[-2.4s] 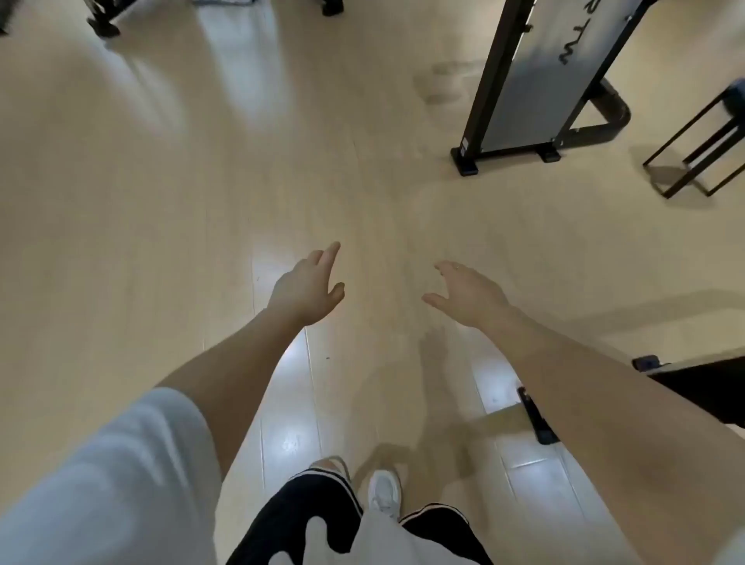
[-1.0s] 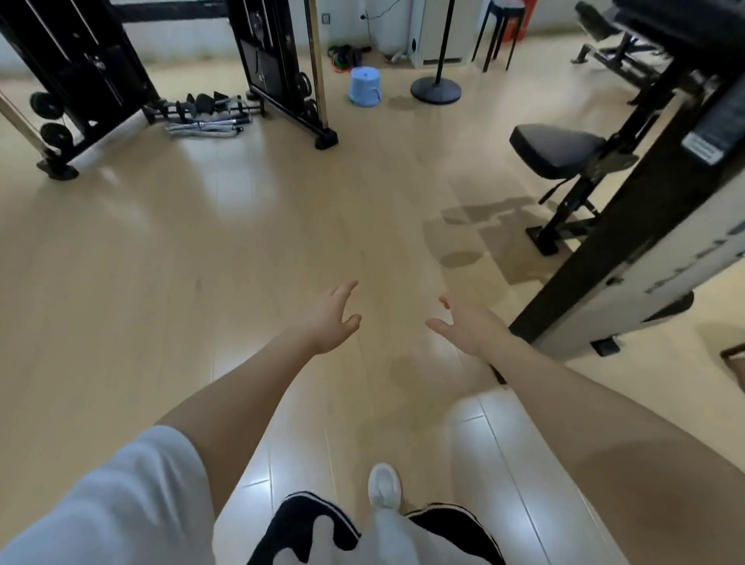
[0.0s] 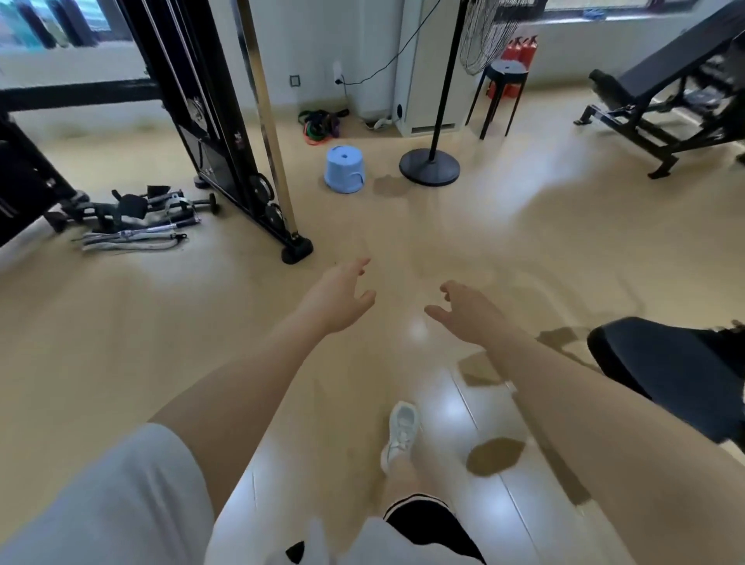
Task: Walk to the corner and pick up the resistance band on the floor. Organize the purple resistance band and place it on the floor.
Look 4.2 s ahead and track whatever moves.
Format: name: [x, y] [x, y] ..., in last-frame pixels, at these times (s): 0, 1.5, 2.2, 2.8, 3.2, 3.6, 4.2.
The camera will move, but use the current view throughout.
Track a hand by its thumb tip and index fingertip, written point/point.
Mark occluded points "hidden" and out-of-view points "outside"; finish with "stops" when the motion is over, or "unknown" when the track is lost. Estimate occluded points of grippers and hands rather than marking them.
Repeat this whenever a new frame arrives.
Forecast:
purple resistance band: [331, 122] [331, 122] [331, 122] [331, 122] [331, 122] [317, 124] [313, 101]
left hand: [373, 288]/[367, 252] [348, 40]/[342, 36] [290, 24]/[285, 23] [297, 36]/[293, 39] [308, 94]/[305, 96] [310, 114]/[307, 112] [312, 93]/[309, 91]
right hand: [426, 306]/[443, 287] [366, 44]/[370, 50] [302, 32]/[306, 38] [310, 43]/[313, 50] [319, 97]/[320, 100] [318, 112]/[319, 109] [312, 88]/[309, 86]

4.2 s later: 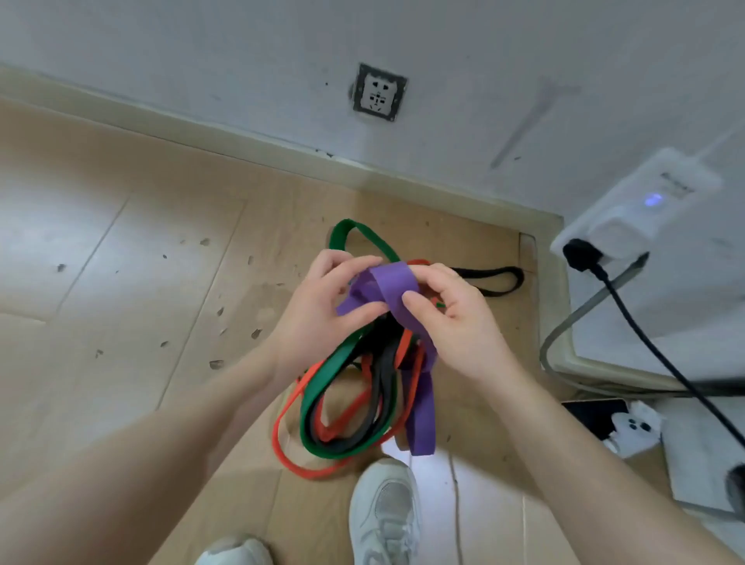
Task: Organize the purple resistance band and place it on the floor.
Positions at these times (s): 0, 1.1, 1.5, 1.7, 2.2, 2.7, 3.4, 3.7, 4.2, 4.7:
purple resistance band: [390, 285] [474, 438] [351, 297] [288, 459] [202, 401] [202, 401] [362, 358] [272, 396] [256, 390] [397, 370]
black resistance band: [382, 373] [382, 373] [382, 373] [382, 373] [382, 373] [391, 394] [339, 311] [414, 401] stops
green resistance band: [326, 379] [326, 379] [326, 379] [326, 379] [326, 379] [326, 379] [359, 332] [355, 367] [367, 359] [410, 319]
orange resistance band: [347, 408] [347, 408] [347, 408] [347, 408] [304, 470] [315, 442] [341, 369] [353, 390] [358, 369] [389, 316]
right hand: [404, 290]/[385, 272] outside/[490, 564] [445, 372]/[431, 358] [340, 484]/[325, 440] [345, 429]/[291, 427] [311, 423]/[306, 406] [456, 381]/[467, 354] [384, 353]/[364, 325] [403, 358]/[403, 340] [467, 352]/[478, 348]

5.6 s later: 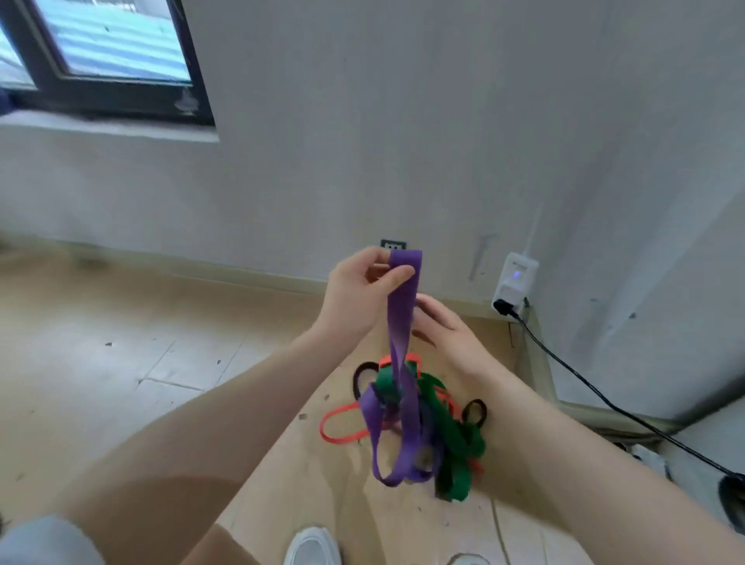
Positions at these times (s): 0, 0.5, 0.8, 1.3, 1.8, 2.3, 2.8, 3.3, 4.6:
purple resistance band: [400, 332] [419, 355] [410, 375] [359, 369] [380, 370] [374, 286] [371, 362] [395, 289] [336, 367]
left hand: [404, 269]/[406, 266] [424, 327]/[411, 295] [403, 362]/[397, 327] [357, 329]/[357, 320] [329, 305]/[349, 329] [381, 366]/[378, 326] [365, 301]/[372, 304] [350, 191]/[376, 219] [316, 323]/[318, 318]
right hand: [406, 306]/[392, 298] [455, 261]/[449, 250] [411, 301]/[406, 298] [365, 399]/[388, 344] [387, 363]/[384, 369] [385, 178]/[381, 184] [390, 373]/[374, 363] [398, 284]/[397, 272] [343, 422]/[339, 412]

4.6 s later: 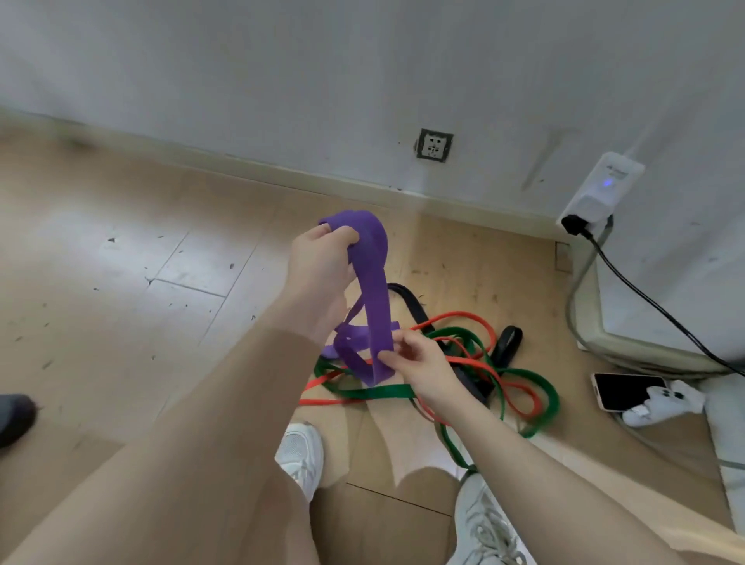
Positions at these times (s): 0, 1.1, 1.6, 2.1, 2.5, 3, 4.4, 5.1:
purple resistance band: [372, 291] [410, 249] [528, 301] [566, 328] [560, 399] [567, 401] [497, 435] [503, 435]
left hand: [354, 236]/[358, 231] [515, 233]/[458, 185] [535, 23]/outside [723, 250]/[706, 126] [696, 200]/[696, 149] [680, 204]/[687, 170] [621, 222]/[568, 185] [680, 176]/[694, 74]
right hand: [378, 353]/[374, 341] [459, 200]/[478, 157] [572, 220]/[579, 173] [645, 201]/[671, 109] [628, 312]/[679, 182] [712, 215]/outside [454, 372]/[513, 304] [462, 396]/[453, 338]

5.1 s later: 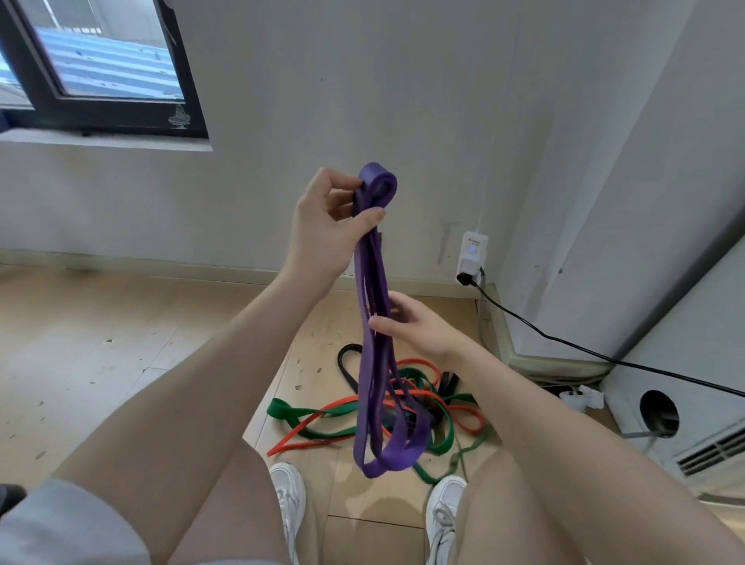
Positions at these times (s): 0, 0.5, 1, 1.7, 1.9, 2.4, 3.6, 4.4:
purple resistance band: [375, 320] [368, 314] [375, 316] [372, 298] [377, 274] [346, 313] [369, 330] [370, 321]
left hand: [380, 213]/[361, 193] [376, 226]/[362, 201] [387, 233]/[365, 211] [340, 217]/[319, 210] [322, 238]/[308, 238] [312, 300]/[302, 305] [364, 324]/[365, 321] [358, 318]/[365, 306]
right hand: [364, 322]/[361, 303] [367, 312]/[354, 303] [390, 306]/[383, 303] [368, 313]/[367, 302] [389, 288]/[384, 277] [363, 316]/[356, 313] [412, 332]/[406, 329] [428, 318]/[430, 310]

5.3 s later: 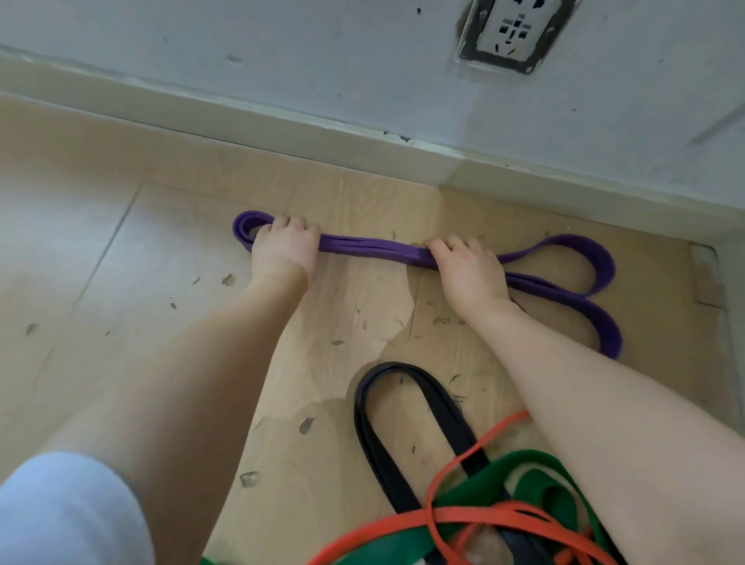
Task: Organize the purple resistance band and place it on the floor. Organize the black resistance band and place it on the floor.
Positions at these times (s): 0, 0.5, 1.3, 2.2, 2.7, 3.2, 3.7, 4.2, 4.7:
purple resistance band: [413, 255] [444, 272] stops
black resistance band: [448, 472] [471, 515] hidden hidden hidden hidden hidden hidden hidden
left hand: [295, 240]/[306, 226] [329, 352]/[334, 303] unknown
right hand: [450, 259]/[433, 237] [407, 370]/[393, 347] unknown

